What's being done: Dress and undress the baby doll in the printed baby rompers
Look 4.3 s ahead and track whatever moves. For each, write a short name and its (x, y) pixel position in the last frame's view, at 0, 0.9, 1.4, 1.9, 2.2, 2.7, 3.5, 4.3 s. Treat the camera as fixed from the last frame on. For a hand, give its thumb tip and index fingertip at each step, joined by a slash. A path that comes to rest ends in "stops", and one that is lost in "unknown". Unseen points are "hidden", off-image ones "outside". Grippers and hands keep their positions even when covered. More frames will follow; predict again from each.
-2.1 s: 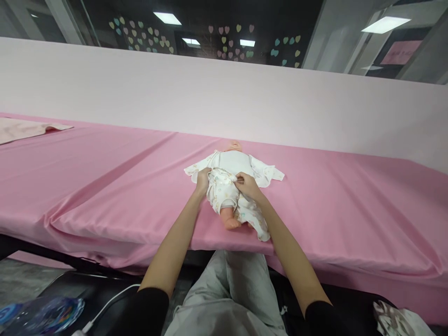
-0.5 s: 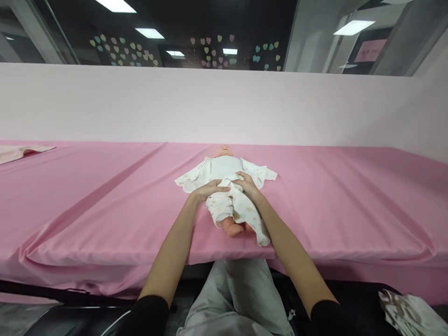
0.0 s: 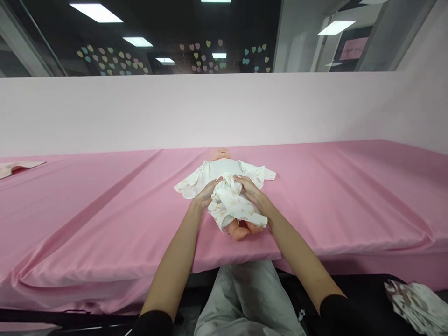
left hand: (224, 178)/(231, 182) (229, 186)/(232, 183) (227, 183)/(232, 181) (228, 190)/(230, 181) stops
right hand: (232, 177)/(233, 181) (228, 189)/(227, 183) (228, 187)/(226, 182) (229, 186)/(228, 180) (228, 187)/(225, 182) (231, 182)/(228, 180) unknown

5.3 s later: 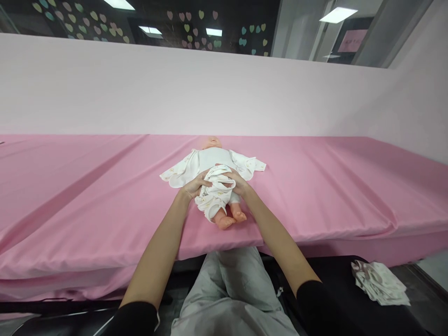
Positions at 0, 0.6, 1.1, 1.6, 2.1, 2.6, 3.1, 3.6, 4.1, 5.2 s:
white printed baby pants: (216, 190) (217, 191) (215, 191) (214, 192) (211, 190) (215, 192) (219, 195) (215, 188) (218, 190) (229, 187)
left hand: (213, 187)/(222, 168) (218, 185)/(223, 174) (217, 187)/(223, 172) (215, 179)/(220, 173) (212, 174)/(218, 172) unknown
right hand: (219, 174)/(216, 167) (220, 175)/(216, 166) (228, 173)/(223, 164) (239, 182)/(231, 177) (231, 188)/(226, 169) (225, 167)/(234, 154) (226, 171)/(228, 161) (222, 176)/(222, 173) (227, 181)/(227, 178) (228, 171)/(228, 166)

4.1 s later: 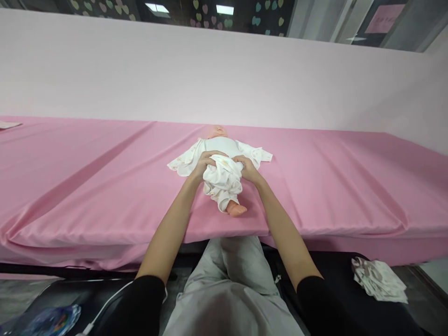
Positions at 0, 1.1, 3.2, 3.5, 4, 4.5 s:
white printed baby pants: (223, 179) (234, 177) (244, 192) (240, 188) stops
left hand: (215, 163)/(224, 157) (228, 167)/(226, 161) (255, 170)/(257, 169) (241, 170)/(239, 173) (240, 171)/(233, 168) (222, 171)/(211, 174)
right hand: (232, 172)/(232, 168) (235, 162)/(235, 156) (247, 163)/(250, 168) (255, 159)/(254, 163) (240, 170)/(237, 168) (244, 167)/(246, 168)

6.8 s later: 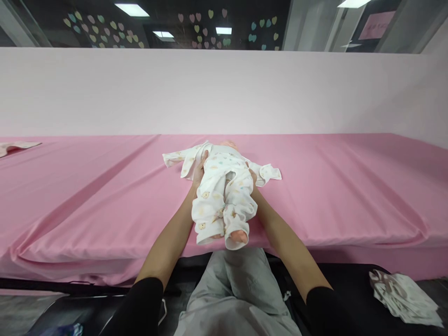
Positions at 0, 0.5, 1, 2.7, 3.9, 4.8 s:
baby doll: (225, 163) (225, 165) (225, 167) (226, 168) (223, 170) (223, 174)
white printed baby pants: (225, 195) (223, 196) (222, 197) (225, 198) (227, 200) (225, 205)

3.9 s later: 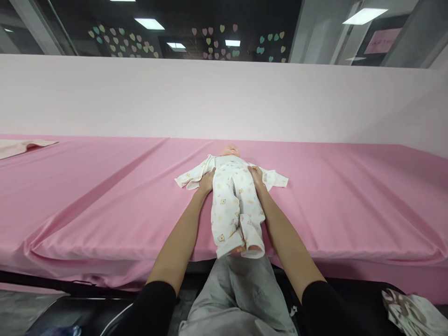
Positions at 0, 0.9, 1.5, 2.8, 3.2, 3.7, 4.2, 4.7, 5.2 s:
white printed baby shirt: (211, 165) (211, 167) (238, 170) (229, 165) (228, 159) (231, 159) stops
left hand: (217, 170)/(219, 173) (204, 175)/(200, 167) (234, 166)/(235, 163) (226, 155)/(229, 157) (227, 156)/(229, 155) stops
right hand: (248, 165)/(251, 170) (261, 171)/(266, 167) (265, 170)/(265, 168) (230, 155)/(233, 155) (236, 151)/(235, 154) (234, 153)/(232, 153) stops

